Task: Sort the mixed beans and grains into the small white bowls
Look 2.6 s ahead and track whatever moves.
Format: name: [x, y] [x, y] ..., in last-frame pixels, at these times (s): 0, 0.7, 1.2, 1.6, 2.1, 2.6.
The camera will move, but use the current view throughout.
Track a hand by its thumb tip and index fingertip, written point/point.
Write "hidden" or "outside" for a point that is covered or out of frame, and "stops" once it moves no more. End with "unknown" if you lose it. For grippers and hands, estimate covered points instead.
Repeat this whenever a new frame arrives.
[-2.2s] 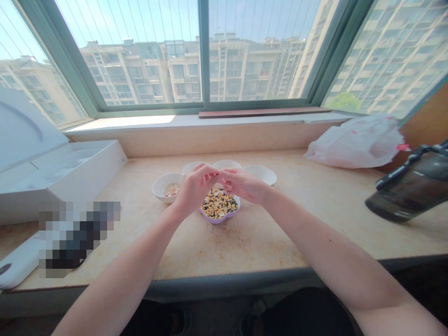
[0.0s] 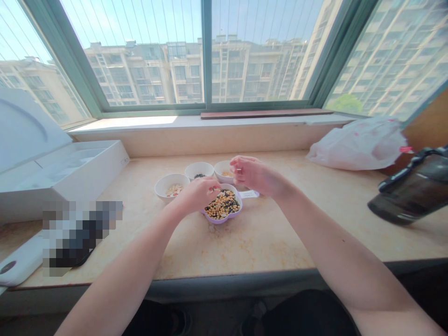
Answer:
left hand: [217, 191]/[221, 194] [226, 210]/[227, 213] [226, 208]/[225, 212] unknown
right hand: [234, 161]/[229, 168] [230, 167]/[229, 168] [230, 171]/[228, 169] [231, 173]/[229, 172] stops

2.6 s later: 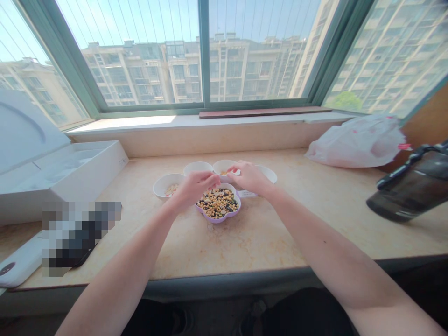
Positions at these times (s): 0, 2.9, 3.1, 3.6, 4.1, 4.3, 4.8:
yellow soybean: hidden hidden hidden [210, 174] [215, 178] [215, 179] [231, 167]
left hand: [220, 176]/[217, 190] [223, 209]/[223, 214] [224, 207]/[223, 212] [209, 171]/[209, 174] [216, 179]/[215, 182] [215, 182]/[218, 172] [214, 209]/[215, 214]
right hand: [228, 175]/[226, 174] [229, 170]/[227, 168] [229, 170]/[227, 169] [223, 177]/[221, 178] [213, 181]/[215, 186] [214, 181]/[214, 184] [231, 169]/[229, 172]

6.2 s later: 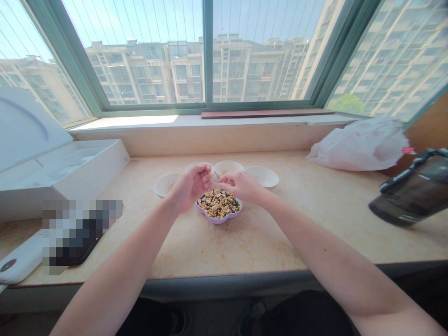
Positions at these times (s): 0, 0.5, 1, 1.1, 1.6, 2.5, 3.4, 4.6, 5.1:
yellow soybean: hidden [215, 188] [219, 177] [218, 178] [230, 169] hidden hidden hidden hidden
small pale grain: hidden hidden hidden hidden hidden hidden hidden [215, 191] [218, 181]
left hand: [209, 166]/[207, 174] [216, 174]/[216, 175] [215, 177]/[218, 180] [215, 179]/[219, 181] [218, 198]/[224, 198] [229, 208]/[229, 213] [222, 197]/[226, 201] [218, 179]/[212, 178] [215, 182]/[218, 184]
right hand: [220, 185]/[219, 188] [219, 189]/[214, 193] [216, 178]/[217, 184] [215, 181]/[217, 187] [229, 171]/[228, 173] [228, 172]/[226, 172] [227, 177]/[225, 177] [216, 199]/[214, 198] [215, 183]/[218, 189]

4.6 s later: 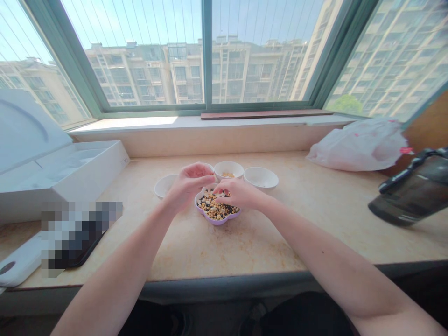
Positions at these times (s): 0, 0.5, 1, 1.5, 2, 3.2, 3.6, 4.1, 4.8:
small pale grain: [214, 191] [217, 182] [237, 167] [255, 173] hidden hidden hidden hidden hidden
yellow soybean: hidden hidden hidden hidden hidden [218, 177] [217, 181] [230, 169] hidden
left hand: [218, 179]/[212, 179] [215, 183]/[217, 185] [219, 209]/[225, 203] [222, 207]/[226, 212] [228, 197]/[228, 203] [216, 178]/[219, 180] [215, 183]/[217, 181] [224, 202]/[227, 198] [228, 208]/[226, 212]
right hand: [216, 199]/[214, 199] [215, 184]/[217, 190] [238, 170]/[236, 172] [259, 176]/[255, 175] [254, 172]/[254, 173] [218, 173]/[219, 184] [213, 182]/[216, 188] [230, 170]/[230, 174] [231, 170]/[230, 171]

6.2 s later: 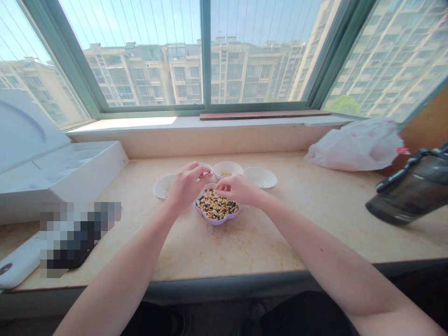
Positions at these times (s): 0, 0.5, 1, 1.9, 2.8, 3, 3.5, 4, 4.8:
black bean: [210, 173] [198, 168] hidden hidden hidden hidden hidden hidden hidden
yellow soybean: hidden hidden hidden [215, 193] [230, 168] hidden hidden hidden hidden
left hand: [209, 174]/[210, 175] [196, 169]/[197, 176] [197, 171]/[196, 173] [204, 179]/[205, 180] unknown
right hand: [218, 193]/[216, 195] [210, 218]/[202, 206] [209, 212]/[206, 211] [216, 199]/[216, 199] [231, 170]/[229, 171] [233, 167]/[228, 168] [234, 168]/[230, 166] [231, 170]/[230, 169] [221, 170]/[218, 181]

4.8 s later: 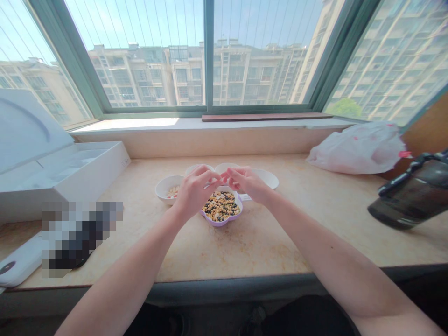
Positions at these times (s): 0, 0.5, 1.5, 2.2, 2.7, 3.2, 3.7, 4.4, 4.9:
black bean: hidden hidden hidden [220, 187] [212, 175] [201, 172] hidden hidden hidden
small bean: hidden hidden hidden hidden hidden hidden hidden [215, 204] [233, 167]
left hand: [220, 180]/[220, 182] [219, 186]/[220, 172] [224, 210]/[225, 214] [220, 189]/[219, 191] [212, 174]/[211, 176] [200, 174]/[201, 179] [202, 173]/[201, 174] [202, 175]/[201, 176] [199, 175]/[202, 174]
right hand: [223, 172]/[219, 182] [215, 185]/[217, 189] [237, 172]/[231, 172] [237, 170]/[234, 169] [227, 181]/[224, 182] [217, 220]/[208, 209] [216, 211]/[213, 212] [214, 204]/[217, 208] [232, 161]/[236, 178]

